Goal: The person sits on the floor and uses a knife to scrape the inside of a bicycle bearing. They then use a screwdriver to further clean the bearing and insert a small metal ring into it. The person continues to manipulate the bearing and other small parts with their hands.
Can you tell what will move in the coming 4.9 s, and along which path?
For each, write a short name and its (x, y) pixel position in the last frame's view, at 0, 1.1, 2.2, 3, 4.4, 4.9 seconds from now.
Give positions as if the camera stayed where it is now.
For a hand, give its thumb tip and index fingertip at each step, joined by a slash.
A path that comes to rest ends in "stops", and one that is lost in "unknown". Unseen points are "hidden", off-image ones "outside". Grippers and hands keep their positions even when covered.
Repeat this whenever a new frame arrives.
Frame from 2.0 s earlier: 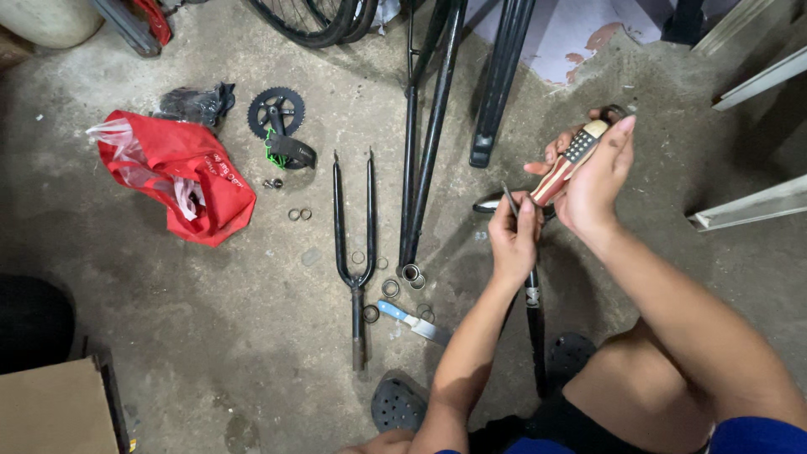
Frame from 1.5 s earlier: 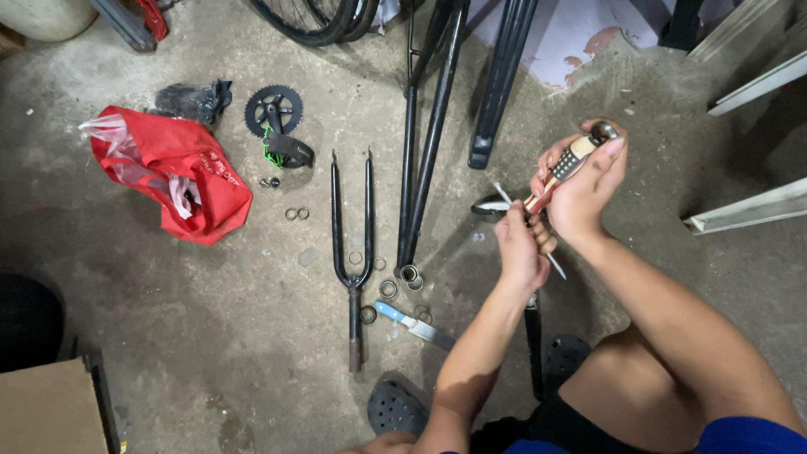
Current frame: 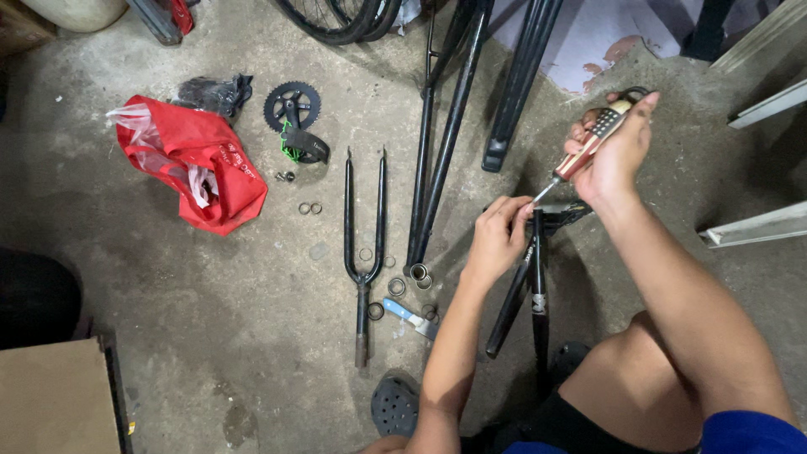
screwdriver with American flag handle: (593, 141) (570, 151) (600, 144) (606, 146) (586, 158) (589, 159)
metal screwdriver shaft: (545, 192) hidden (545, 203) (554, 200) (543, 208) (541, 211)
left hand: (527, 206)/(529, 199) (537, 211)/(539, 207) (536, 222)/(539, 228) (543, 219)/(539, 206) (553, 208)/(546, 202) (556, 212)/(546, 198)
right hand: (660, 97)/(612, 101) (622, 113)/(572, 129) (667, 107)/(612, 115) (677, 115)/(634, 124) (643, 123)/(596, 129) (648, 127)/(599, 131)

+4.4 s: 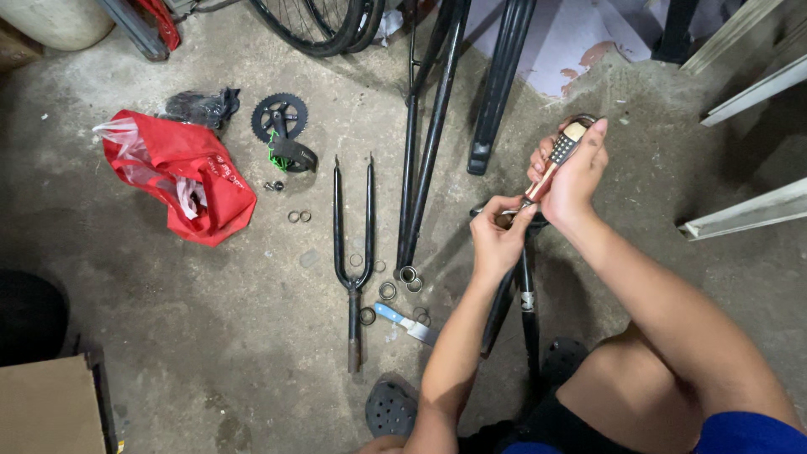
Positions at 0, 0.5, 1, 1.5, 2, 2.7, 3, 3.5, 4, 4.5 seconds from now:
screwdriver with American flag handle: (557, 158) (560, 158) (545, 161) (545, 161) (549, 152) (553, 151) (541, 154) (554, 152) (567, 145) (565, 147)
left hand: (531, 206)/(524, 202) (532, 210)/(522, 197) (530, 206)/(518, 197) (520, 203)/(526, 201) (524, 205)/(515, 192) (525, 214)/(525, 196) (522, 216)/(521, 198) (527, 205)/(527, 204) (517, 210)/(516, 199) (511, 207)/(509, 196)
right hand: (606, 122)/(565, 130) (611, 126)/(567, 132) (593, 127)/(550, 135) (590, 123)/(548, 133) (598, 116)/(561, 126) (594, 111)/(547, 131) (577, 114)/(534, 139) (601, 111)/(556, 125) (622, 108)/(576, 117) (621, 111)/(576, 125)

